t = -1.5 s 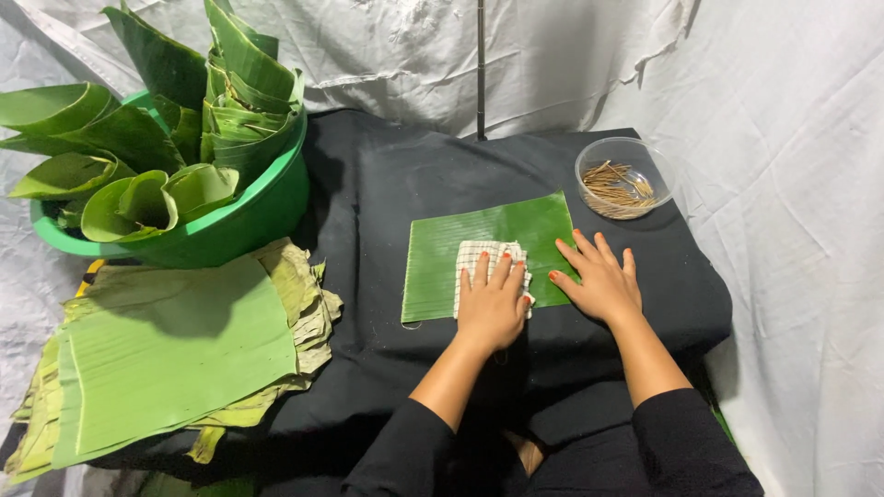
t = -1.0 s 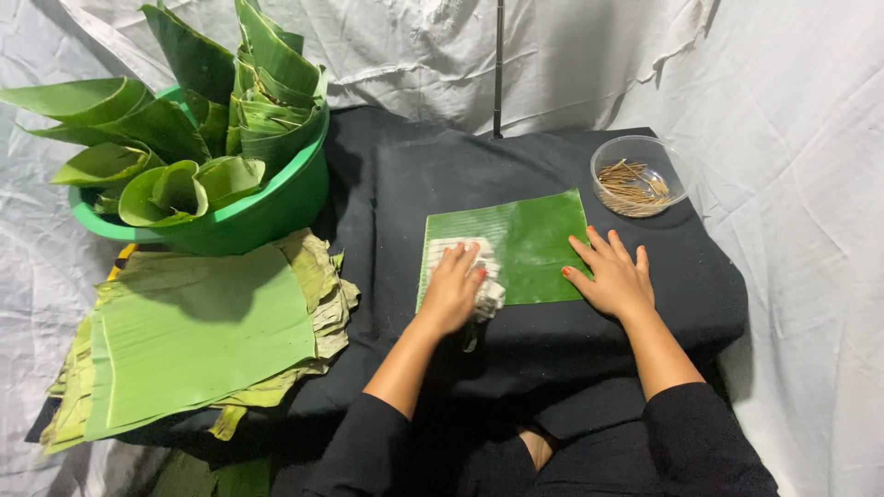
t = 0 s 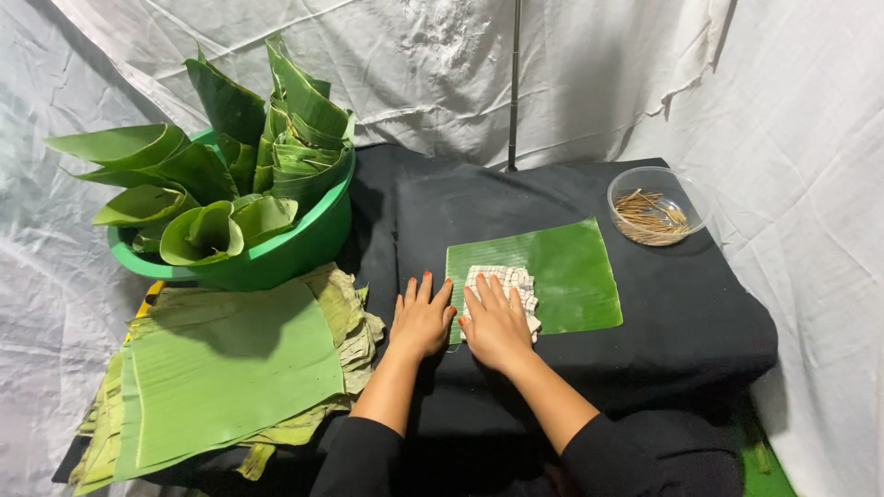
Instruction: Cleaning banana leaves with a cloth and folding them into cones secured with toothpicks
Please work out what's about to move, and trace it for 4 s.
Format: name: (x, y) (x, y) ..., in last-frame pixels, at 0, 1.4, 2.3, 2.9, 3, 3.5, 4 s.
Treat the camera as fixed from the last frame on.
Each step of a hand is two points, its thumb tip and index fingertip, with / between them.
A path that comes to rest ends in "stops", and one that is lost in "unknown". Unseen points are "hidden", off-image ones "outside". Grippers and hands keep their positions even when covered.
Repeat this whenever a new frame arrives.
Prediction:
white checked cloth: (501, 302) (542, 273) (544, 248) (507, 268) (510, 270) (574, 257) (520, 292)
right hand: (463, 319)/(469, 291) (517, 288)/(520, 259) (519, 260)/(521, 235) (488, 285)/(483, 257) (492, 289)/(485, 261) (544, 265)/(550, 240) (503, 316)/(497, 285)

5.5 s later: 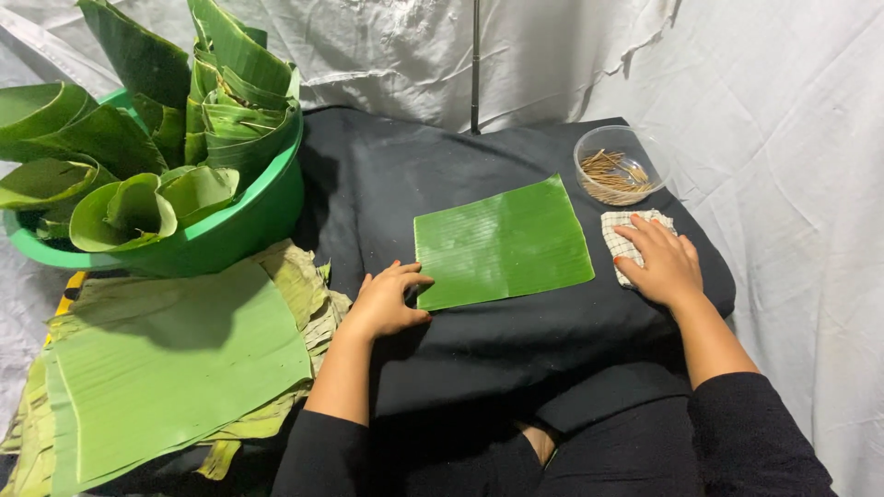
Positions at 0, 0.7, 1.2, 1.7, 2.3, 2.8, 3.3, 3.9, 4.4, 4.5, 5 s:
glossy green banana leaf: (503, 246) (502, 238) (497, 243) (494, 274) (501, 287) (494, 277) (486, 268) (482, 255) (483, 259) (484, 258) (490, 251)
left hand: (429, 319)/(432, 283) (415, 287)/(426, 279) (396, 258)/(404, 252) (385, 231)/(386, 222) (409, 260)/(412, 253) (402, 250)/(405, 241) (408, 261)/(410, 256) (410, 266)/(400, 226) (411, 287)/(421, 257) (414, 286)/(424, 263) (426, 281)/(426, 272)
right hand: (618, 261)/(615, 230) (581, 285)/(569, 257) (591, 260)/(581, 251) (568, 218)/(569, 220) (545, 229)/(550, 225) (577, 190)/(541, 212) (524, 226)/(534, 205) (509, 254)/(499, 231) (514, 254)/(504, 229) (514, 254)/(504, 228) (520, 260)/(501, 231)

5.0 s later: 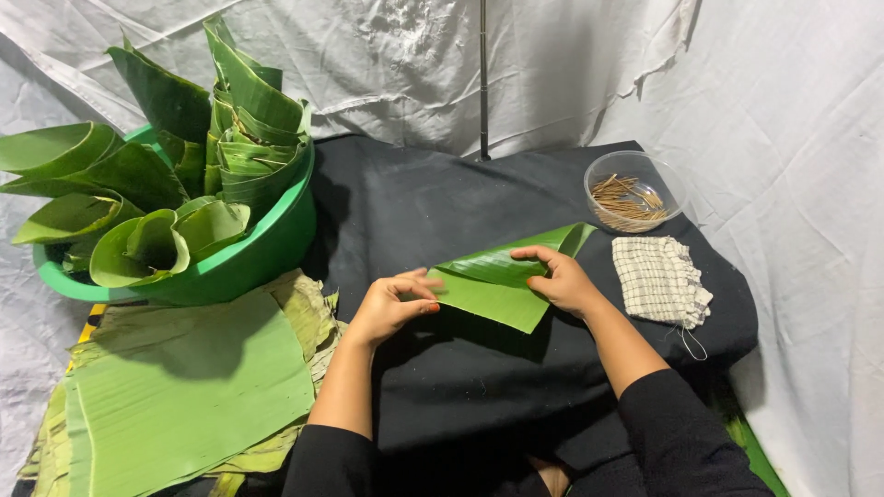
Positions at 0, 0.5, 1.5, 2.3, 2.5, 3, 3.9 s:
glossy green banana leaf: (503, 279) (496, 273) (489, 274) (492, 282) (492, 284) (488, 291) (481, 259)
left hand: (437, 310)/(437, 300) (432, 281)/(429, 284) (465, 316)/(457, 255) (468, 316)/(471, 320) (471, 312)/(472, 327) (472, 302)/(478, 295) (483, 311)/(480, 311)
right hand: (533, 287)/(514, 258) (520, 283)/(515, 266) (505, 293)/(505, 222) (503, 298)/(486, 237) (511, 278)/(494, 232) (497, 273)/(477, 223) (479, 270)/(482, 272)

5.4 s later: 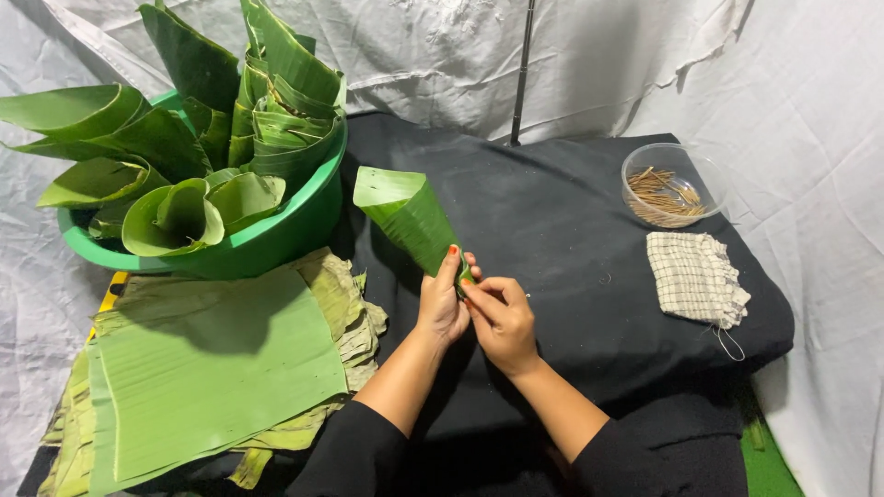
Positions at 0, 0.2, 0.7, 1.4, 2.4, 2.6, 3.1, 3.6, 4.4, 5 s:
glossy green banana leaf: (418, 228) (423, 223) (499, 210) (592, 150) (592, 158) (587, 160) (582, 152) (585, 144) (620, 144) (634, 144)
left hand: (455, 247)/(462, 255) (457, 246)/(474, 253) (529, 256)/(528, 249) (601, 197)/(600, 190) (586, 209)/(584, 200) (580, 208)/(581, 198) (576, 200)/(577, 190) (578, 202)/(578, 189) (598, 198)/(602, 180) (607, 207)/(611, 180)
right hand: (464, 294)/(461, 280) (465, 296)/(461, 278) (539, 278)/(541, 275) (751, 217)/(759, 213) (664, 207)/(662, 207) (673, 198)/(660, 192) (643, 204)/(633, 203) (637, 204)/(629, 205) (652, 200)/(641, 199) (650, 200)/(642, 200)

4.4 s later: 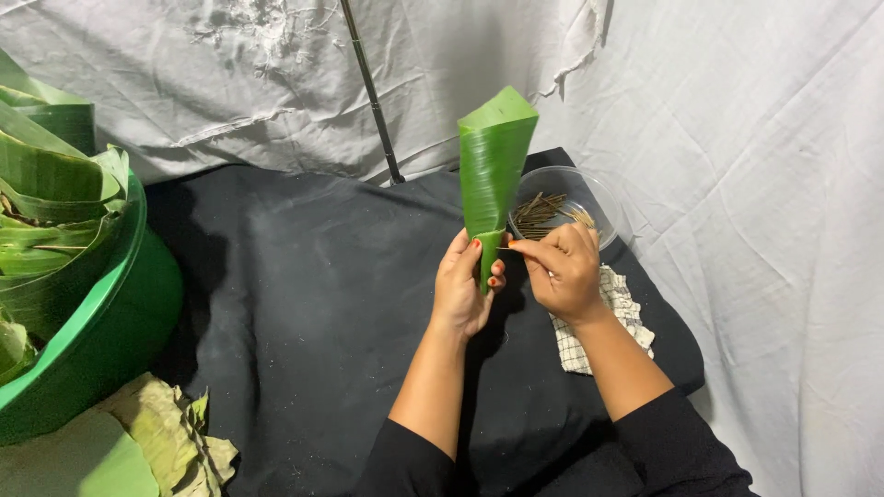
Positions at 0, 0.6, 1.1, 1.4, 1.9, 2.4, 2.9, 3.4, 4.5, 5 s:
glossy green banana leaf: (492, 178) (505, 176) (507, 171) (547, 165) (591, 206) (539, 231) (324, 288) (37, 184) outside outside
left hand: (476, 241)/(481, 218) (486, 252)/(490, 217) (507, 266)/(496, 224) (527, 277)/(504, 212) (522, 301)/(531, 234) (461, 331)/(476, 295) (297, 355)/(302, 314) (50, 291)/(44, 260) outside (45, 295)/outside
right hand: (526, 244)/(514, 245) (524, 245)/(515, 246) (520, 247)/(515, 249) (556, 233)/(570, 192) (617, 222)/(583, 173) (560, 269)/(526, 189) (392, 293)/(347, 204) (139, 215)/(127, 161) (77, 257)/(42, 179) (102, 290)/(91, 198)

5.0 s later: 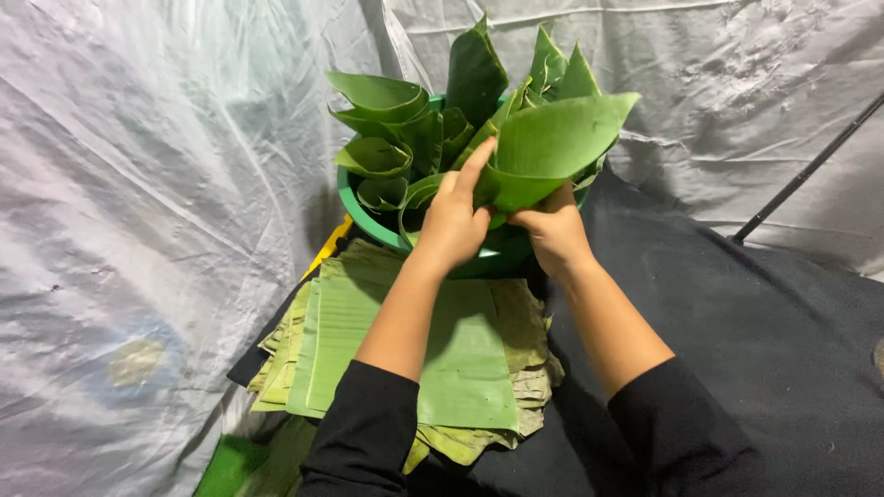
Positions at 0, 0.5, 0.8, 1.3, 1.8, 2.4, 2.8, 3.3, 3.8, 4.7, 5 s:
glossy green banana leaf: (543, 159) (541, 181) (542, 184) (541, 200) stops
pale green banana leaf: (413, 349) (413, 349) (413, 349) (413, 349) (413, 349) (412, 339) (425, 342) (478, 340) (610, 340) (713, 386) (713, 391)
left hand: (482, 212)/(490, 142) (487, 232)/(493, 173) (488, 232)/(496, 173) (467, 235)/(474, 208) (363, 322)/(359, 300) (356, 365)/(313, 345) (353, 364)/(332, 364) (378, 341)/(370, 340) (496, 326)/(487, 323) (611, 372)/(598, 361) (608, 379)/(598, 365)
right hand: (502, 225)/(537, 161) (537, 196)/(589, 147) (540, 206)/(597, 153) (572, 207)/(621, 169) (521, 316)/(532, 270) (488, 368)/(491, 323) (512, 364)/(513, 325) (562, 366)/(573, 329) (704, 395)/(725, 361) (824, 459)/(841, 430) (876, 460)/outside

